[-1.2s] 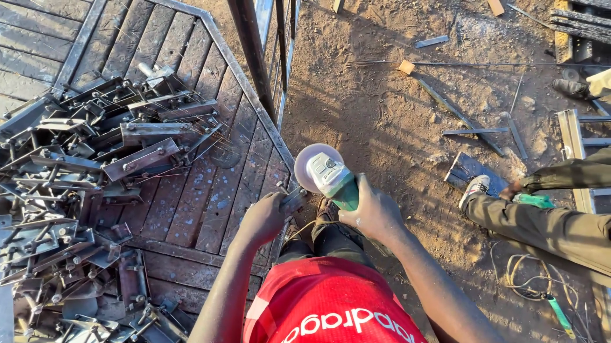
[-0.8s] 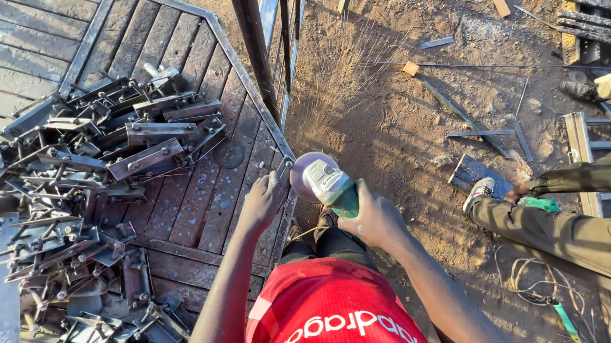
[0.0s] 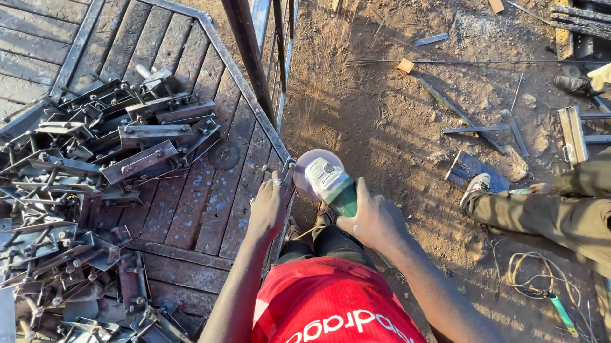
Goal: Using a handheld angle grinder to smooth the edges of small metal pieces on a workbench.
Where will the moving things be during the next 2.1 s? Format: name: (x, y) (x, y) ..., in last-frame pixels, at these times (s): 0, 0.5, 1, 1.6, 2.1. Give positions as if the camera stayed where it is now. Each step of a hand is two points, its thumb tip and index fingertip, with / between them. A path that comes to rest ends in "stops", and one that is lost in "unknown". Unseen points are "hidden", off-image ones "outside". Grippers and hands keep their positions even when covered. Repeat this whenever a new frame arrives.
green and silver angle grinder: (327, 181) (338, 166) (339, 177) (335, 180) (331, 172)
small metal bracket with bolts: (284, 186) (293, 198) (289, 212) (286, 205) (281, 198)
left hand: (276, 187)/(277, 180) (299, 199)/(294, 202) (292, 218)/(286, 209) (292, 211)/(287, 204) (269, 180)/(277, 200)
right hand: (338, 217)/(362, 182) (340, 203)/(365, 176) (352, 213)/(369, 184) (351, 218)/(364, 187) (347, 210)/(362, 183)

